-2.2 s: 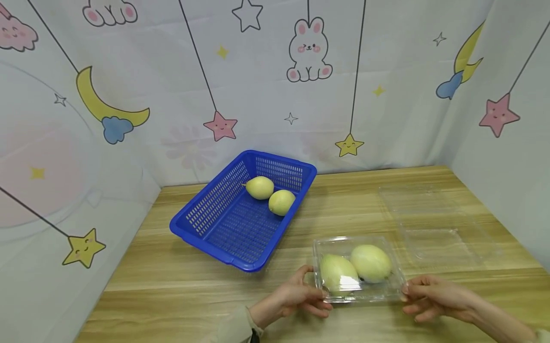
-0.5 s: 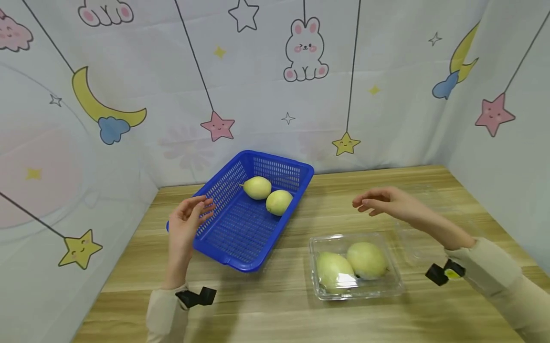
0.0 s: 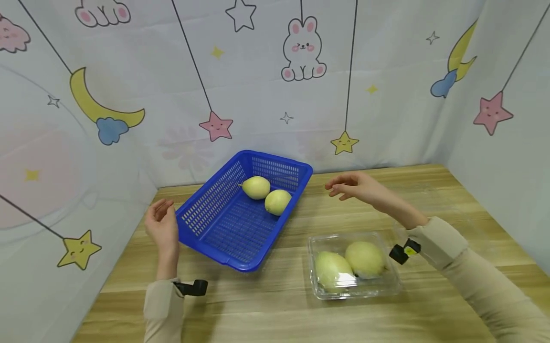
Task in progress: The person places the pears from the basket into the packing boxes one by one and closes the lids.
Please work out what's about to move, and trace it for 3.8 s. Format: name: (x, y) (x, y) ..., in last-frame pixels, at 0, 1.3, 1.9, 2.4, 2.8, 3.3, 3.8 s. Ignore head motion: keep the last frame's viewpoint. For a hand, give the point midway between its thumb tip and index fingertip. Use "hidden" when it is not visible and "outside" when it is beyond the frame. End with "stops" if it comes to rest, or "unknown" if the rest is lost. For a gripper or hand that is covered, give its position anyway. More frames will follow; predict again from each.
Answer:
yellow pear: (278, 202) (278, 202) (278, 202) (273, 203) (273, 203) (271, 201) (269, 194)
left hand: (169, 202) (180, 207) stops
right hand: (323, 187) (273, 188) (268, 196) (269, 201) (269, 203) (267, 200) (264, 193)

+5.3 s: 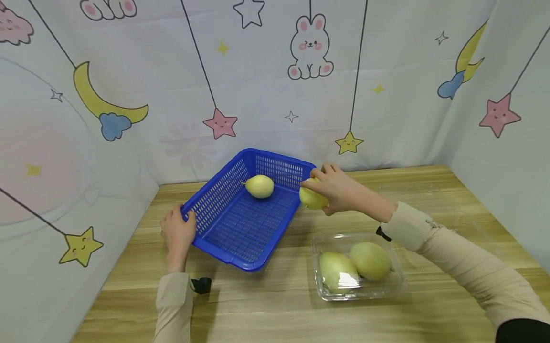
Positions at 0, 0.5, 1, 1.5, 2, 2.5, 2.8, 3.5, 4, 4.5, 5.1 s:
yellow pear: (314, 194) (346, 207) (387, 218) (413, 225) (425, 230) (424, 235) (425, 240) (420, 237) (422, 238) stops
left hand: (183, 206) (183, 206) (191, 203) (198, 202) stops
right hand: (308, 198) (338, 209) (378, 220) (404, 227) (416, 231) (412, 233) (409, 235) (407, 233) (407, 225) (390, 213) (352, 198)

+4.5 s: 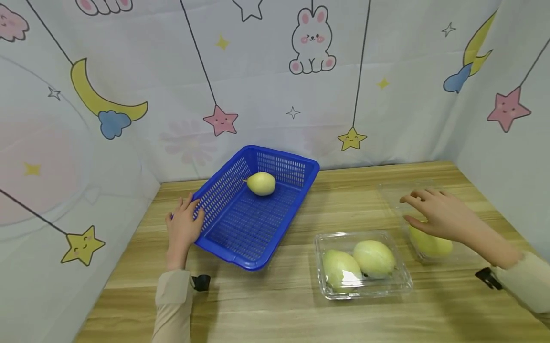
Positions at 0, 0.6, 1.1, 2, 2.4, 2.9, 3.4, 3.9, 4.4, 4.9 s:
right hand: (395, 211) (355, 196) (330, 188) (300, 180) (290, 179) (278, 179) (268, 177) (259, 178) (254, 180) (255, 185)

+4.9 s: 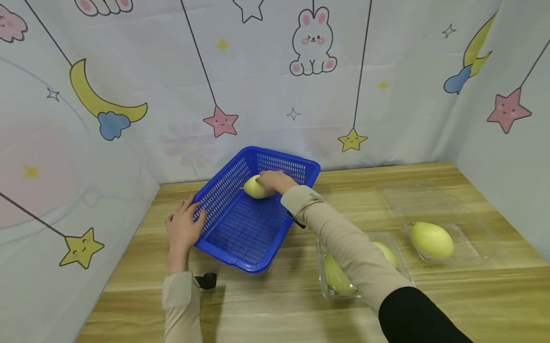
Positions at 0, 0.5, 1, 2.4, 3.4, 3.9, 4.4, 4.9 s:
yellow pear: (257, 187) (258, 188) (258, 188) (263, 197) (261, 194) (260, 194) (275, 188) (300, 189)
right hand: (255, 186) (256, 185) (254, 183) (256, 194) (253, 196) (254, 195) (269, 191) (294, 191)

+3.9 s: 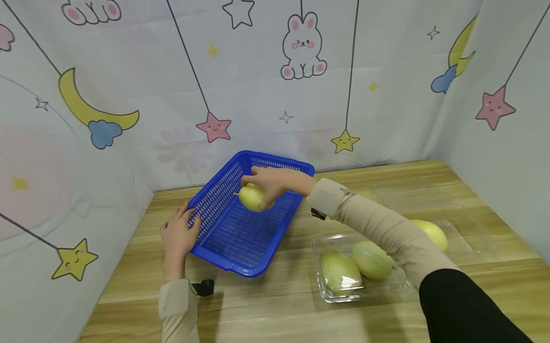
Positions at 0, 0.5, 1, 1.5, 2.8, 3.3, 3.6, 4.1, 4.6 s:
yellow pear: (254, 197) (269, 192) (294, 191) (328, 197) (424, 206) (453, 211) (456, 220) (456, 229) (455, 230)
right hand: (249, 199) (263, 194) (288, 193) (320, 198) (408, 206) (438, 209) (438, 216) (435, 223) (435, 222)

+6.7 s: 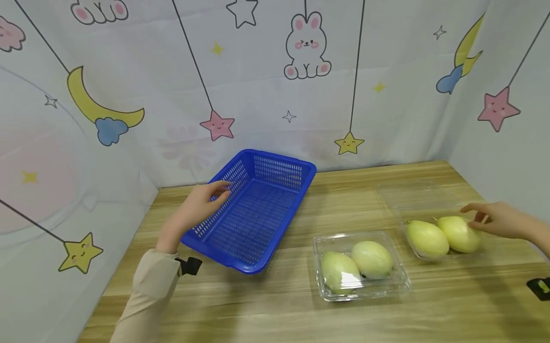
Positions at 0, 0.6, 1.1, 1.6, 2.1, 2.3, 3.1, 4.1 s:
left hand: (228, 189) (315, 168) (351, 182) (362, 191) (372, 193) (373, 193) (370, 191) (374, 187)
right hand: (454, 218) (459, 199) (461, 194) (463, 193) (455, 193) (454, 191) (455, 188) (465, 181)

